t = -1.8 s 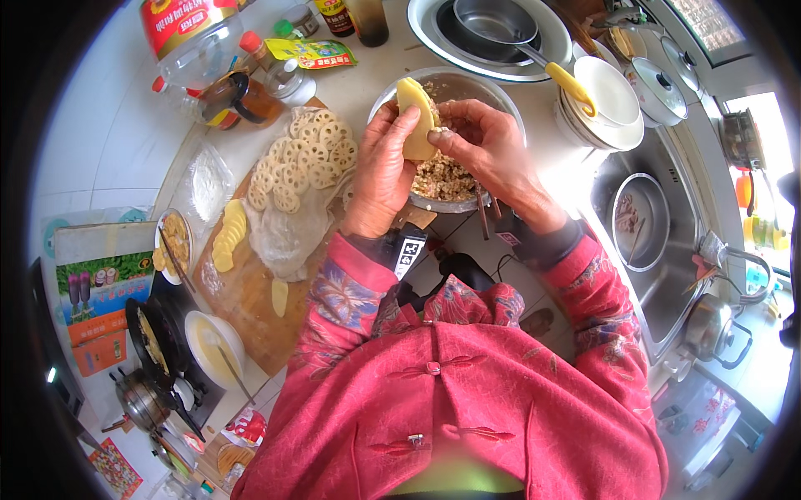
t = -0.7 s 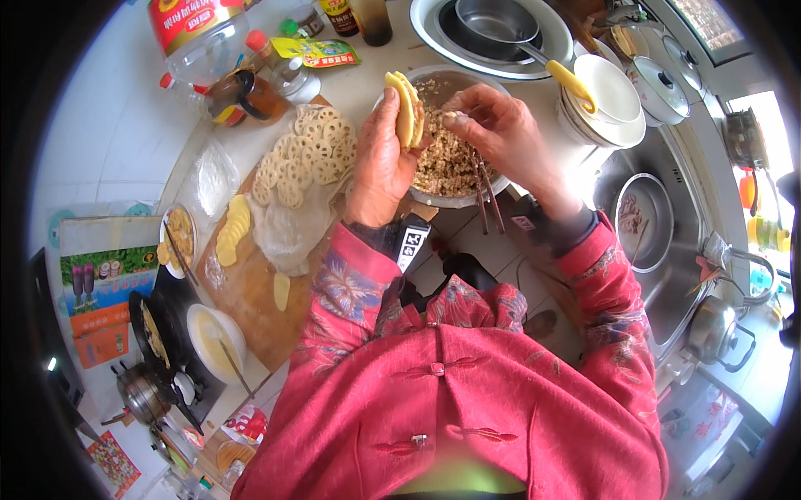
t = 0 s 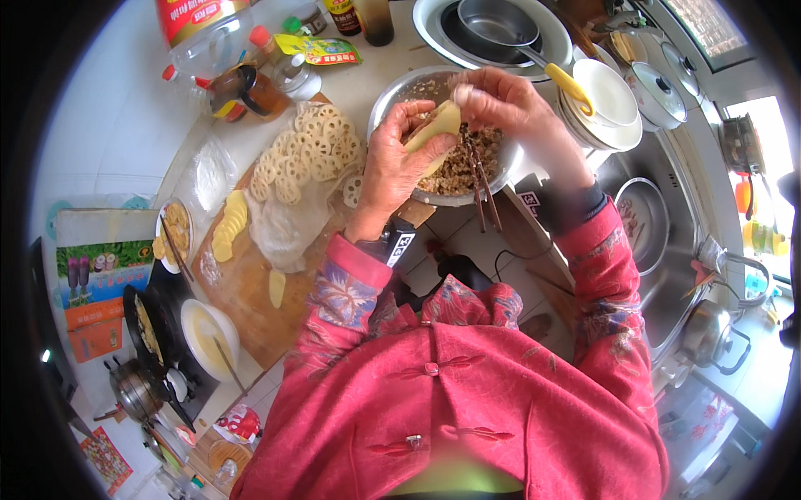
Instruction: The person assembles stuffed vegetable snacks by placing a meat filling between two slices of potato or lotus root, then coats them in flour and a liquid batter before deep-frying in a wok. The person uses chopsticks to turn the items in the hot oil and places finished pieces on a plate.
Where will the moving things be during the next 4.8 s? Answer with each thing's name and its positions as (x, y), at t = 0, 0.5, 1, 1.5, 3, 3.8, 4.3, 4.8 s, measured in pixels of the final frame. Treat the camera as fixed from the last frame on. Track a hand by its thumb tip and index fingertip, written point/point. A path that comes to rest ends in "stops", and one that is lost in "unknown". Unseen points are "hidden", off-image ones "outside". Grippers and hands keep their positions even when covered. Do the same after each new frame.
stuffed potato sandwich: (434, 132) (427, 117) (419, 124) (365, 226) (220, 161) (216, 166) (217, 176) (211, 175)
left hand: (457, 137)/(436, 106) (428, 123)/(418, 108) (420, 124)/(417, 120) (327, 192)/(325, 147) (279, 309)/(270, 309) stops
right hand: (463, 96)/(458, 91) (456, 111)/(449, 95) (473, 119)/(466, 88) (397, 218)/(403, 207) (221, 165)/(224, 151) (225, 166)/(224, 152) (217, 166)/(218, 155) (216, 170)/(213, 159)

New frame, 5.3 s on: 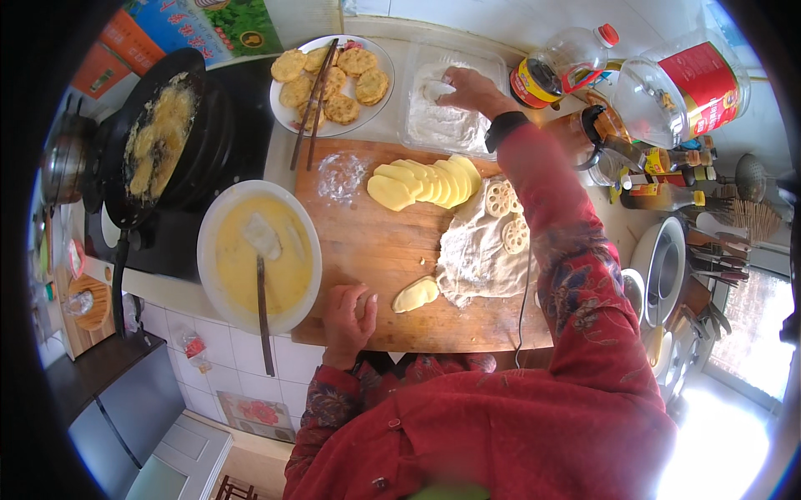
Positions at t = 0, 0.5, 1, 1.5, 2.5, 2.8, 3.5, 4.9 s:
stuffed potato sandwich: (437, 91) (436, 101) (437, 102) (453, 85) (256, 228) stops
long dark cooking chopsticks: (314, 104) (314, 104) (314, 104) (314, 104) (314, 104) (314, 104) (317, 111) (75, 259)
left hand: (373, 296)/(366, 289) (370, 296)/(365, 289) (371, 294)/(366, 287) (380, 291)/(369, 285) (305, 353)/(301, 348) (211, 302)/(214, 302) (196, 270)/(193, 269) (170, 268)/(167, 267)
right hand: (440, 93)/(445, 81) (446, 86)/(448, 82) (439, 116)/(441, 94) (449, 74)/(456, 72) (267, 246)/(264, 221) (330, 187)/(332, 162) (339, 137)/(325, 104) (99, 238)/(95, 227)

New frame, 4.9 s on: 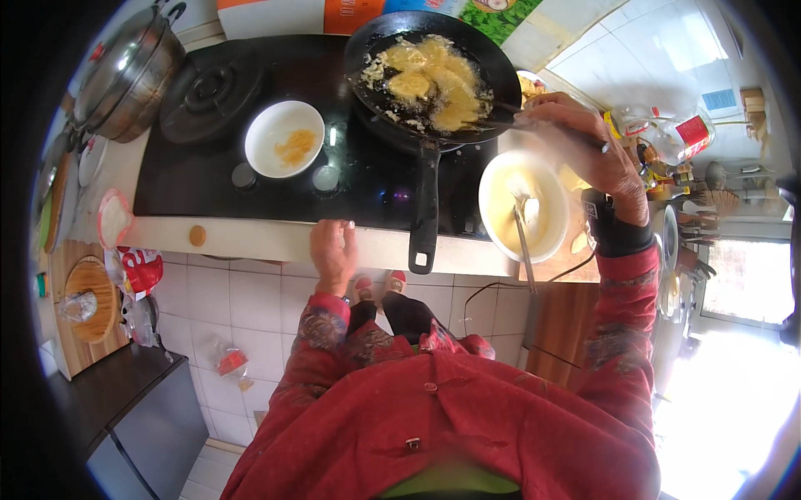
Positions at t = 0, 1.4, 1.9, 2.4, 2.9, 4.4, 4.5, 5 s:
long dark cooking chopsticks: (532, 125) (531, 88) (504, 83) (540, 87) (531, 161) (540, 119) stops
left hand: (350, 225)/(347, 222) (346, 223)/(342, 226) (346, 225)/(343, 225) (347, 225)/(343, 223) (341, 223)/(337, 224) (294, 173)/(303, 191) (288, 164)/(302, 183) (297, 181)/(293, 181)
right hand: (537, 130)/(525, 117) (540, 89)/(531, 93) (506, 80)/(501, 76) (550, 91)/(543, 80) (534, 196)/(527, 179) (514, 307)/(509, 309) (457, 297)/(453, 292) (349, 154)/(353, 145)

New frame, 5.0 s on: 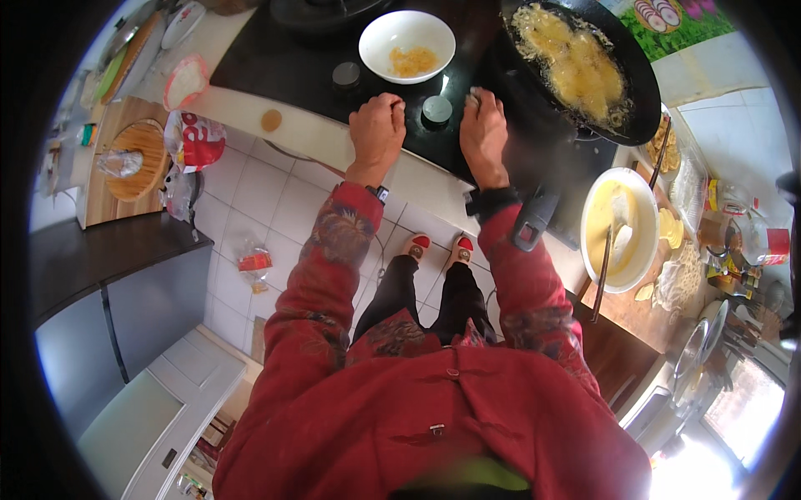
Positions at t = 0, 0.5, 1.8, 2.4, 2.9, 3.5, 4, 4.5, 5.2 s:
oval potato slice: hidden hidden hidden hidden hidden (694, 266) (668, 228) (673, 235) (682, 284)
left hand: (403, 103)/(398, 101) (424, 96)/(420, 96) (431, 95)/(434, 82) (442, 91)/(440, 77) (408, 103)/(405, 87) (560, 339)/(562, 318) (644, 210)/(655, 200) (658, 213)/(659, 204) (674, 283)/(662, 271)
right hand: (469, 98)/(475, 92) (448, 83)/(460, 73) (461, 100)/(461, 71) (464, 110)/(463, 76) (453, 151)/(459, 128) (578, 374)/(583, 360) (640, 380)/(641, 376) (639, 363)/(638, 359) (651, 376)/(651, 378)

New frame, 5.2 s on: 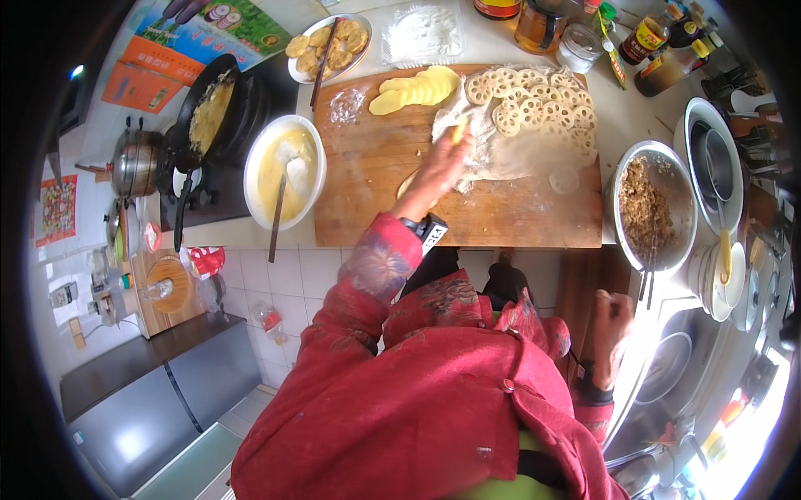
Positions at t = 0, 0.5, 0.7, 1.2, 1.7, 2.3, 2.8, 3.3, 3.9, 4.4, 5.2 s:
brown chopsticks: (650, 266) (650, 266) (650, 266) (661, 243) (672, 233) (654, 235) (672, 231) (659, 244) (670, 254) (668, 256) (675, 250)
oval potato slice: (459, 130) (498, 170) stops
oval potato slice: (386, 102) (394, 93) (387, 96) (456, 115) (621, 164) (617, 166) (628, 161) (661, 183) (671, 198) (672, 198) (679, 197)
left hand: (474, 138)/(469, 137) (390, 111)/(390, 88) (386, 104)/(384, 85) (430, 113)/(440, 105) (597, 156)/(605, 148) (594, 150)/(601, 149) (603, 138)/(611, 139) (633, 151)/(643, 157) (640, 165)/(654, 173) (643, 169)/(653, 175) (650, 192)/(654, 176)
right hand: (600, 293)/(608, 296) (626, 285)/(672, 270) (632, 280)/(673, 264) (657, 259)/(661, 248) (671, 245)/(672, 233) (671, 258)/(664, 244) (690, 275)/(685, 256) (635, 299)/(645, 282) (679, 298)/(673, 280) (686, 299)/(679, 285) (690, 289)/(690, 283)

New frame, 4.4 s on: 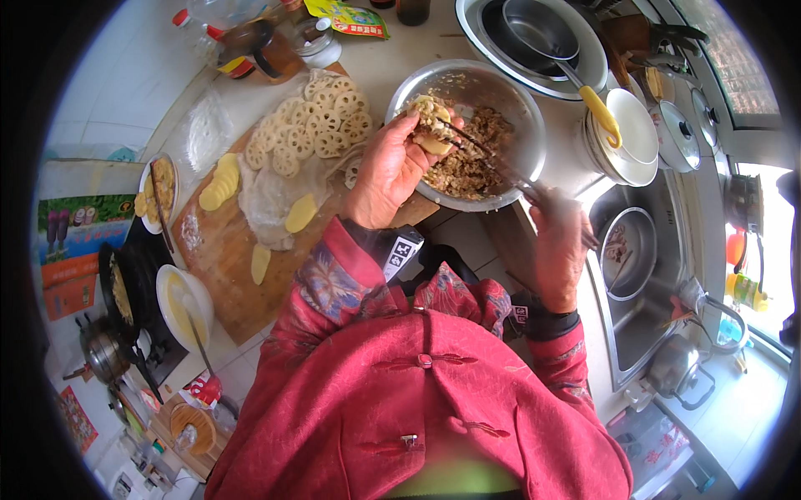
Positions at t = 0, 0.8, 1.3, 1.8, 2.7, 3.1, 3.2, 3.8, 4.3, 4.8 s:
brown chopsticks: (507, 172) (509, 161) (462, 165) (441, 194) (488, 183) (475, 191) (462, 202) stops
oval potato slice: (300, 212) (300, 212) (300, 212) (300, 212) (300, 212) (300, 212) (299, 212) (295, 212) (283, 167) (316, 164)
oval potato slice: (431, 126) (424, 124) (345, 146) (374, 155) (386, 135) (369, 136) (312, 145) (233, 223) (283, 179) (318, 169)
left hand: (415, 110)/(439, 104) (431, 128)/(435, 106) (335, 135)/(345, 127) (357, 141)/(371, 136) (365, 123)/(389, 110) (368, 140)/(377, 114) (322, 152)/(323, 122) (201, 230)/(226, 203) (249, 177)/(277, 155) (281, 161)/(312, 144)
right hand: (565, 201)/(550, 189) (565, 187)/(560, 180) (482, 181)/(477, 168) (465, 241)/(462, 227) (514, 225)/(511, 211) (490, 215)/(483, 177) (513, 236)/(517, 195) (316, 212)/(300, 202) (305, 153)/(306, 151) (351, 175)/(349, 142)

